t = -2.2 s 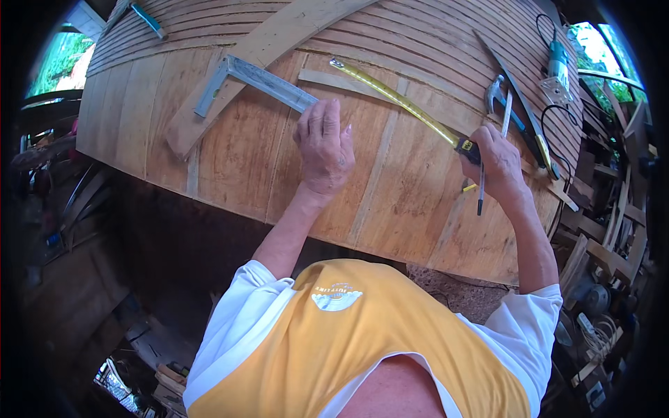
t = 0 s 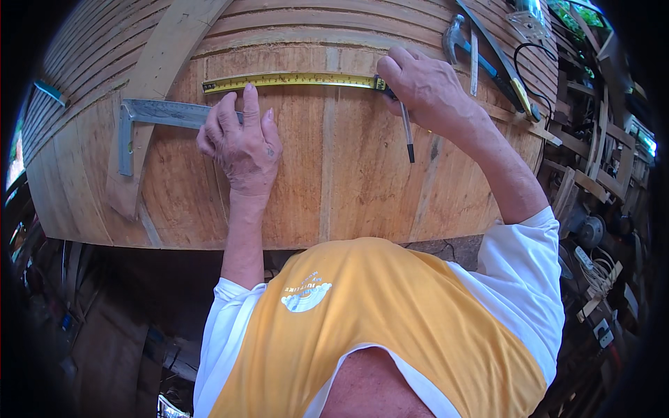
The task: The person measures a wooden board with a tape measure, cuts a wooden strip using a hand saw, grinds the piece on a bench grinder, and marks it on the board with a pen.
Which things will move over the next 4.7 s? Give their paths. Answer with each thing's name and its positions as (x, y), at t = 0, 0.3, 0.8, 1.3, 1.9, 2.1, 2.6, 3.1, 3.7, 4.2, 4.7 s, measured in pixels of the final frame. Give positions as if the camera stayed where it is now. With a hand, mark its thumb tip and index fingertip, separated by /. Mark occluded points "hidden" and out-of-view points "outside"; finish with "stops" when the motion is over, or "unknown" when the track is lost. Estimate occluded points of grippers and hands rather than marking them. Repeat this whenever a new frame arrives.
blue tape measure with yellow blade: (385, 86) (386, 87) (381, 111) (422, 149) (430, 185) (421, 188) (423, 200) (415, 219) (408, 125) (360, 78) (375, 88)
ballpoint pen with black cap: (407, 132) (405, 133) (401, 150) (437, 179) (442, 202) (435, 203) (427, 216) (420, 229) (412, 129) (360, 73) (422, 110)
thin wooden strip: (465, 100) (465, 100) (465, 100) (465, 100) (465, 100) (465, 100) (465, 100) (425, 84) (457, 119) (472, 150) (477, 152)
hand saw with yellow handle: (502, 63) (502, 63) (502, 63) (502, 63) (502, 63) (502, 63) (502, 63) (502, 63) (502, 63) (502, 63) (490, 47)
left hand: (267, 114)/(252, 87) (267, 115)/(249, 87) (249, 129)/(230, 108) (241, 127)/(230, 106) (246, 125)/(232, 103) (273, 113)/(265, 90) (286, 137)/(283, 120) (288, 80)/(288, 58) (333, 117)/(342, 105) (350, 164)/(353, 148) (345, 162)/(345, 149)
right hand: (391, 92)/(391, 73) (391, 93)/(392, 75) (384, 116)/(390, 98) (423, 150)/(433, 137) (425, 187)/(438, 172) (413, 190)/(426, 176) (419, 198)/(432, 187) (409, 217)/(421, 207) (396, 111)/(412, 103) (356, 63)/(377, 46) (506, 107)/(519, 95)

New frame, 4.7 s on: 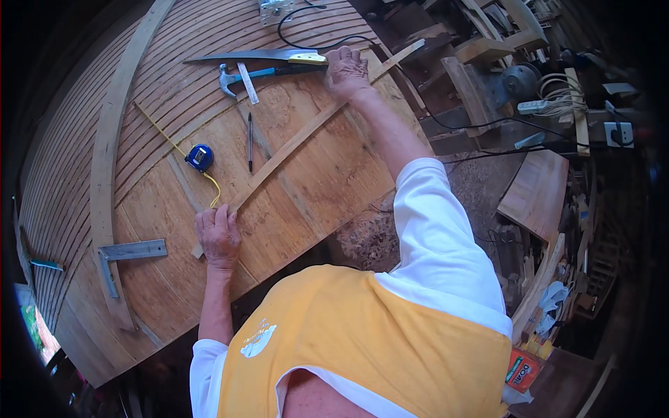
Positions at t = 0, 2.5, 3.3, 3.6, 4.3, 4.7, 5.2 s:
thin wooden strip: (308, 131) (406, 116) (413, 114) (410, 116) (414, 114) (410, 116) (407, 120)
hand saw with yellow handle: (274, 55) (452, 137) (448, 135) (446, 136) (433, 113) (447, 141) (453, 144)
left hand: (233, 215)/(225, 206) (401, 124)/(400, 117) (396, 129)/(409, 113) (395, 133)/(406, 113) (399, 131)/(406, 115) (405, 129)/(404, 118) (405, 129)/(404, 120)
right hand: (333, 78)/(332, 59) (457, 176)/(451, 174) (454, 172)/(449, 170) (453, 175)/(449, 175) (435, 143)/(434, 143) (455, 176)/(454, 177) (459, 175)/(459, 178)

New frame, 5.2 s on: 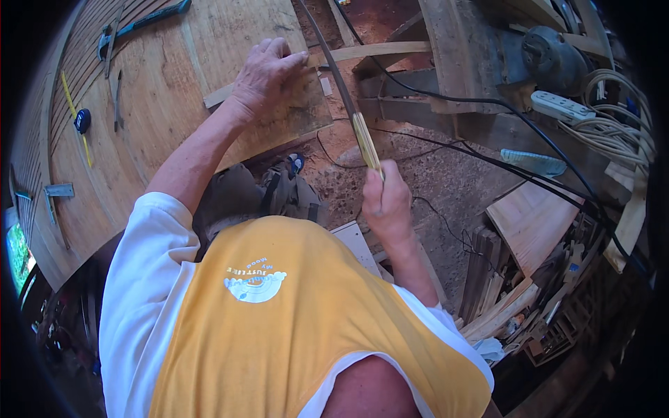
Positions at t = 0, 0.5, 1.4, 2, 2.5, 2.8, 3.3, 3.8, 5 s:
thin wooden strip: (320, 59) (319, 57) (319, 54) (319, 50) (319, 52) (317, 51) (320, 52) (312, 50) (313, 45)
hand saw with yellow handle: (351, 109) (342, 105) (335, 79) (329, 67) (337, 99) (345, 117) (326, 60) (330, 82) (320, 52)
left hand: (303, 72)/(303, 59) (303, 72)/(307, 56) (304, 68)/(305, 56) (299, 66)/(303, 52) (301, 63)/(303, 51) (300, 63)/(304, 48) (301, 64)/(307, 49) (298, 61)/(300, 46) (294, 56)/(294, 49)
right hand: (362, 165)/(370, 167) (356, 170)/(364, 170) (350, 138)/(359, 142) (341, 125)/(352, 131) (357, 165)/(357, 163) (363, 183)/(360, 184) (342, 116)/(347, 122) (347, 139)/(353, 149) (341, 103)/(348, 104)

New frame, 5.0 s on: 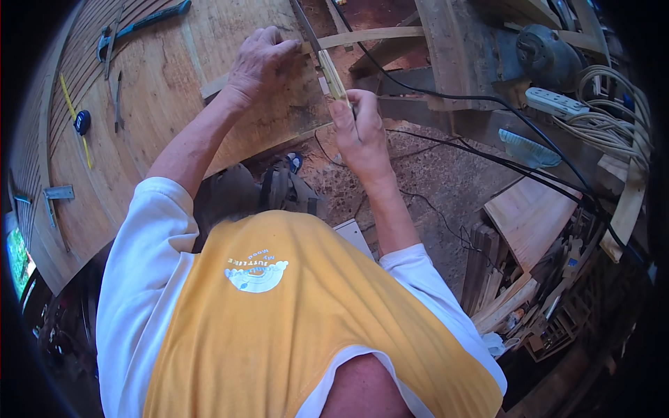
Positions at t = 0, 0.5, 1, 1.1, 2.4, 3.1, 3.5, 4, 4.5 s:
thin wooden strip: (311, 45) (314, 45) (311, 42) (307, 46) (308, 37) (309, 40) (307, 37) (306, 34) (302, 31)
hand saw with yellow handle: (319, 52) (330, 58) (326, 61) (344, 108) (346, 112) (340, 105) (346, 110) (341, 96) (341, 99)
left hand: (293, 56)/(292, 49) (302, 58)/(301, 50) (293, 52)/(294, 44) (292, 52)/(293, 44) (293, 47)/(296, 35) (294, 49)/(292, 40) (296, 47)/(292, 39) (294, 43)/(289, 36) (290, 42)/(288, 35)
right hand: (340, 102)/(347, 103) (344, 109)/(352, 108) (344, 117)/(352, 118) (356, 147)/(363, 147) (361, 162)/(367, 168) (352, 142)/(364, 154) (355, 142)/(368, 156) (360, 160)/(369, 150) (357, 155)/(366, 156)

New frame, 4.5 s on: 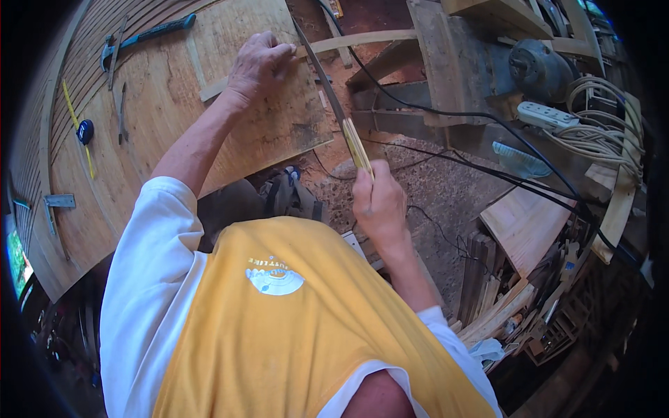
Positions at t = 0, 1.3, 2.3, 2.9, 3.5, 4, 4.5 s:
thin wooden strip: (304, 50) (303, 51) (303, 51) (303, 48) (253, 69) stops
hand saw with yellow handle: (342, 117) (344, 112) (330, 72) (332, 61) (321, 57) (341, 71) (336, 70)
right hand: (356, 171)/(365, 171) (354, 157)/(361, 167) (321, 118)/(334, 132) (321, 111)/(338, 122) (322, 114)/(338, 110) (334, 128)/(347, 118) (336, 135)/(345, 126)

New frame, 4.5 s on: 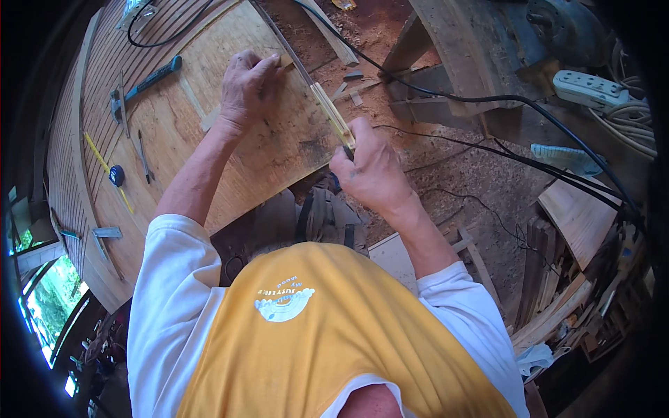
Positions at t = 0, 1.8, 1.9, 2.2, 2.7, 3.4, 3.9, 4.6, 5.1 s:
thin wooden strip: (248, 91) (285, 64) (292, 61) (429, 144) (487, 269) (452, 275) (473, 271) (518, 260) (547, 240)
hand saw with yellow handle: (311, 84) (125, 57) stops
left hand: (280, 72)/(277, 59) (293, 65)/(292, 54) (297, 64)/(298, 51) (446, 135)/(461, 106) unknown
right hand: (344, 149)/(353, 137) (306, 75)/(331, 56) (314, 92)/(337, 74) (399, 178)/(398, 161) (466, 265)/(460, 265) (432, 270)/(428, 272) (454, 268)/(449, 268) (501, 262)/(494, 260) (530, 247)/(525, 243)

